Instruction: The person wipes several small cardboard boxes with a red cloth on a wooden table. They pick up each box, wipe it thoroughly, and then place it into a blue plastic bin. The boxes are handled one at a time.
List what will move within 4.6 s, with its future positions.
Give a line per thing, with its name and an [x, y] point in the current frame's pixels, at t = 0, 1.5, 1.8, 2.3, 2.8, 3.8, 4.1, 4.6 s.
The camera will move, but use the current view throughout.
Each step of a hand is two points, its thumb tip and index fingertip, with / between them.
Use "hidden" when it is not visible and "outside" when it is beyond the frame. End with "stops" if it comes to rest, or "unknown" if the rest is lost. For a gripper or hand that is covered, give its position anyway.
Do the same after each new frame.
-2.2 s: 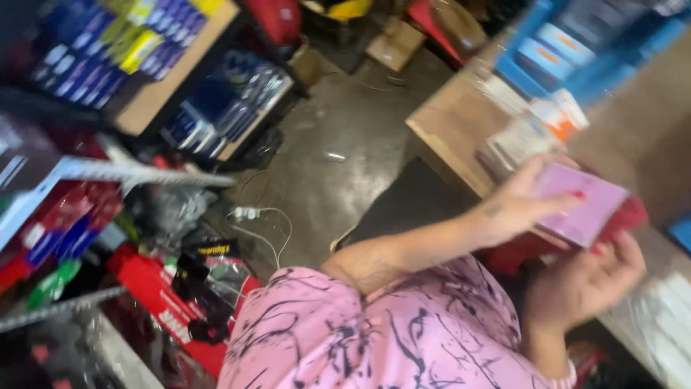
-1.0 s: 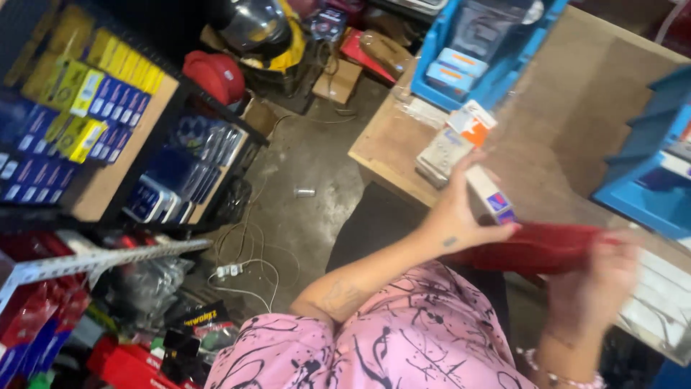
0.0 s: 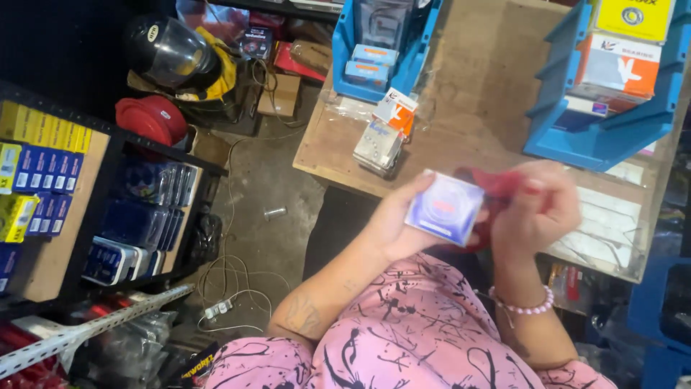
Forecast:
blue NSK bearing box: [445, 207] [434, 165] [444, 200] [470, 219] [462, 224] [453, 223] [456, 231] [457, 218]
red cloth: [497, 192] [579, 179] [481, 175] [526, 221] [472, 204] [479, 241] [489, 229] [483, 208]
left hand: [428, 176]/[456, 178] [384, 135]/[443, 124] [423, 188]/[467, 161] [449, 223]/[468, 185] [433, 239]/[438, 187] [470, 280]/[464, 203] [471, 288]/[463, 212] [475, 265]/[449, 200]
right hand: [536, 178]/[528, 186] [543, 177]/[554, 151] [449, 225]/[467, 181] [517, 211]/[542, 191] [502, 204]/[470, 193] [474, 232]/[502, 173] [479, 212]/[484, 190] [471, 198]/[477, 186]

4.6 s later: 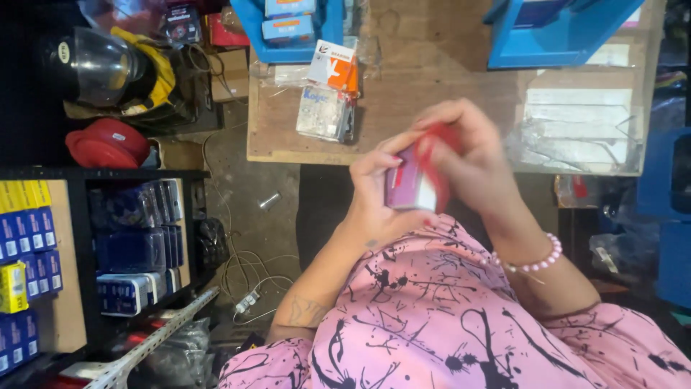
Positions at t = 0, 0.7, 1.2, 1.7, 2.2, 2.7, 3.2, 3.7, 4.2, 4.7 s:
blue NSK bearing box: [410, 182] [386, 151] [374, 146] [403, 174] [408, 147] [423, 147] [404, 131] [388, 139] [389, 135] [390, 131]
red cloth: [437, 162] [432, 136] [404, 160] [413, 170] [426, 152] [431, 186] [455, 144] [418, 156] [432, 142] [417, 153]
left hand: [441, 227]/[397, 165] [321, 128]/[368, 95] [334, 127]/[361, 119] [393, 138]/[394, 126] [421, 142]/[423, 126] [405, 137]/[411, 120] [370, 108]/[398, 87] [351, 112]/[394, 89] [395, 117]/[418, 93] [378, 116]/[398, 97]
right hand: [420, 155]/[426, 139] [454, 110]/[470, 73] [403, 169]/[399, 144] [414, 124]/[409, 133] [424, 140]/[434, 107] [434, 146]/[441, 143] [440, 158]/[459, 116] [422, 196]/[411, 153] [419, 193]/[417, 120] [415, 182]/[408, 120]

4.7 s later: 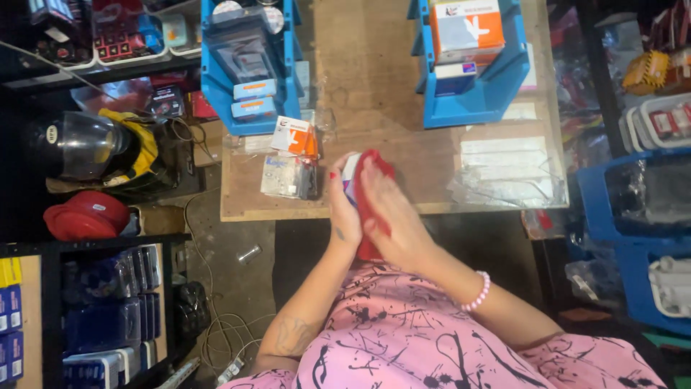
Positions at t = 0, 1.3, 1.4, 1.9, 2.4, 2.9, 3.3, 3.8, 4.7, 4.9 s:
blue NSK bearing box: [352, 179] [426, 174] [431, 173] [408, 177] [386, 181] [405, 190] [444, 189] [494, 105] [465, 73] [460, 68]
red cloth: [371, 197] [435, 194] [440, 192] [408, 189] [402, 194] [418, 198] [445, 192] [434, 192] stops
left hand: [339, 168]/[358, 151] [421, 188]/[399, 162] [422, 190]/[408, 168] [372, 181]/[381, 182] [378, 181]/[386, 186] [392, 184]/[396, 192] [417, 195]/[408, 192] [456, 125]/[459, 101] [486, 88]/[497, 75] [483, 88]/[486, 78]
right hand: [371, 221]/[362, 170] [488, 150]/[447, 160] [492, 144]/[450, 155] [373, 188]/[385, 163] [413, 179]/[395, 161] [429, 158]/[417, 156] [467, 141]/[455, 153] [460, 160]/[459, 167] [461, 158]/[458, 164] [464, 159]/[460, 160]

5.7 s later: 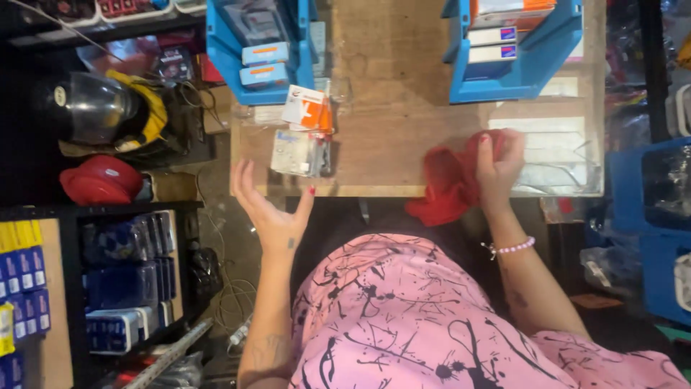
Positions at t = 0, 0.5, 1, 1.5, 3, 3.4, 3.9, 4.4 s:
blue NSK bearing box: [491, 61] [491, 61] [491, 61] [461, 78] [565, 119] [581, 110] [611, 85] outside
red cloth: [449, 182] [437, 166] [411, 168] [408, 147] stops
blue NSK bearing box: [492, 38] [492, 38] [492, 38] [465, 54] [516, 131] [521, 127] [551, 111] outside
left hand: [318, 184]/[253, 160] [408, 212]/[385, 187] [417, 202]/[416, 163] [419, 201]/[420, 161] [480, 82]/[498, 24] [514, 12]/outside [502, 37]/outside [536, 8]/outside
right hand: [484, 136]/[490, 137] [444, 105]/[459, 99] [468, 101]/[476, 57] [467, 94]/[474, 41] [480, 154]/[511, 125] [484, 149]/[519, 127] [517, 129]/[549, 113] [601, 33]/[634, 27]

